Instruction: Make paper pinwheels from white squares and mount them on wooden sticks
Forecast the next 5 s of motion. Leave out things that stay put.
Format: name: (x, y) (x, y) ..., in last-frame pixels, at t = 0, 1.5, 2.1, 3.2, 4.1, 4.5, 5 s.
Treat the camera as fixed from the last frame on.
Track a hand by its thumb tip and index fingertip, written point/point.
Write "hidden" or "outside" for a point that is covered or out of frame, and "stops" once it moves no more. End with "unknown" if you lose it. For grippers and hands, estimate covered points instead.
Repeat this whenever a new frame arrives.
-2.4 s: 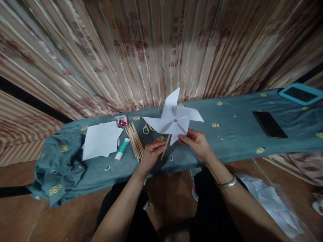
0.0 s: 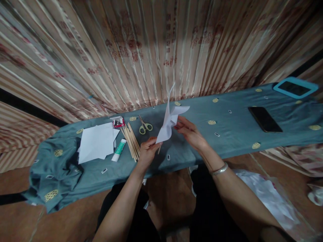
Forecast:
white paper pinwheel on a wooden stick: (170, 121) (170, 125) (172, 123) (175, 125) (170, 124) (173, 124) (170, 123)
left hand: (163, 142)/(163, 140) (163, 142)/(163, 139) (164, 143)/(165, 140) (170, 147)/(169, 145) stops
right hand: (178, 132)/(172, 117) (185, 133)/(180, 139) (173, 136)/(172, 132) (183, 122)/(182, 113) (187, 136)/(183, 141) (192, 124)/(195, 107) (178, 132)/(178, 119)

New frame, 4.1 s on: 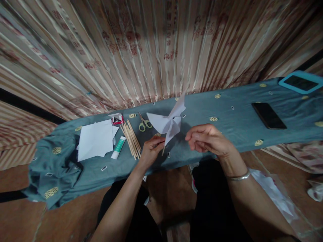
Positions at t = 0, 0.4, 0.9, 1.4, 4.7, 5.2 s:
white paper pinwheel on a wooden stick: (171, 121) (173, 121) (171, 120) (171, 121) hidden (236, 95)
left hand: (166, 143)/(168, 141) (168, 144)/(170, 143) (168, 144)/(169, 143) (167, 143)/(168, 142) (162, 151)/(162, 146) (162, 154)/(163, 147)
right hand: (189, 133)/(184, 139) (193, 120)/(197, 103) (178, 129)/(179, 115) (178, 132)/(177, 127) unknown

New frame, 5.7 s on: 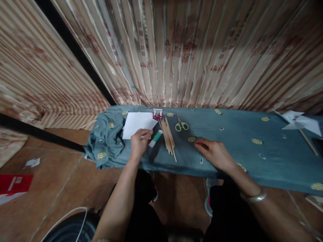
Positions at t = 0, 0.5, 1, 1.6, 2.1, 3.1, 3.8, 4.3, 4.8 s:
white paper square: hidden hidden hidden hidden hidden hidden (204, 137) (203, 142) (203, 143)
white paper square: hidden hidden hidden hidden hidden hidden (204, 136) (201, 142) (200, 144)
left hand: (153, 133)/(154, 132) (146, 139)/(146, 131) (147, 138)/(147, 132) (147, 138)/(147, 132) (145, 133)/(146, 133) unknown
right hand: (197, 146)/(193, 147) (191, 149)/(189, 150) (191, 150)/(188, 151) (191, 150)/(188, 151) (191, 150)/(188, 151) (163, 149)/(168, 135) (219, 143)/(214, 139) (219, 151)/(215, 153) unknown

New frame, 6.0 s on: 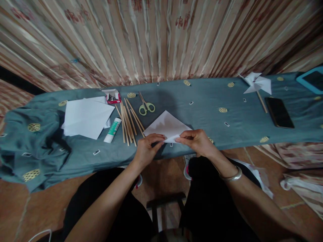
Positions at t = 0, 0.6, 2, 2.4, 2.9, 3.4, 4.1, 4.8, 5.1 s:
white paper square: (168, 127) (165, 122) (170, 127) (172, 132) (173, 134) (172, 130) (164, 131) stops
white paper square: (168, 128) (173, 136) (88, 118) stops
left hand: (164, 142)/(167, 141) (163, 143)/(169, 142) (111, 138)/(101, 122) (170, 152)/(176, 145) (168, 151)/(172, 147) (165, 143)/(167, 131) (172, 160)/(173, 143) (170, 159)/(171, 142) (169, 159)/(171, 141)
right hand: (175, 139)/(181, 145) (183, 128)/(184, 134) (186, 135)/(183, 133) (189, 147)/(181, 142) (189, 146)/(186, 137) (185, 129)/(182, 129) (173, 123)/(171, 123) (170, 126)/(171, 117) (174, 135)/(177, 121)

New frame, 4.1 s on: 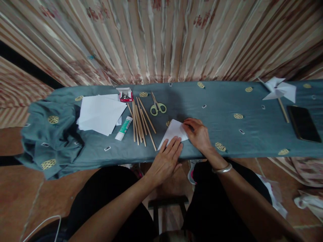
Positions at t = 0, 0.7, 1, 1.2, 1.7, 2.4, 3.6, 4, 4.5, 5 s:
white paper square: (175, 132) (174, 132) (176, 132) (179, 132) (179, 131) (195, 128) (186, 131) (185, 132) (183, 133) (183, 133)
left hand: (180, 163)/(182, 146) (178, 161)/(180, 145) (178, 161)/(180, 144) (177, 161)/(181, 144) (177, 158)/(181, 142) (176, 155)/(181, 142) (189, 157)/(195, 147) (182, 160)/(188, 150) (180, 163)/(186, 154) (180, 163)/(186, 154)
right hand: (185, 125)/(182, 125) (181, 128)/(182, 119) (184, 138)/(189, 123) (197, 133)/(205, 119) (196, 128)/(198, 124) (213, 129)/(214, 125) (195, 136)/(194, 130) (195, 137)/(190, 132) (186, 145)/(179, 142) (185, 146)/(180, 142)

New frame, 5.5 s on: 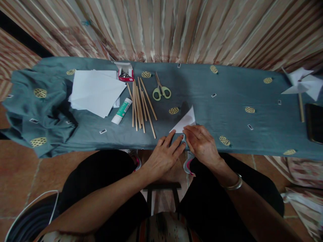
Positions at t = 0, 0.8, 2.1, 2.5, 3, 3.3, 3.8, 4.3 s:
right hand: (187, 137)/(181, 132) (186, 136)/(179, 131) (187, 126)/(189, 113) (188, 118)/(190, 108) (197, 137)/(194, 126) (199, 138)/(194, 131) (203, 139)/(192, 137) (200, 129)/(194, 122)

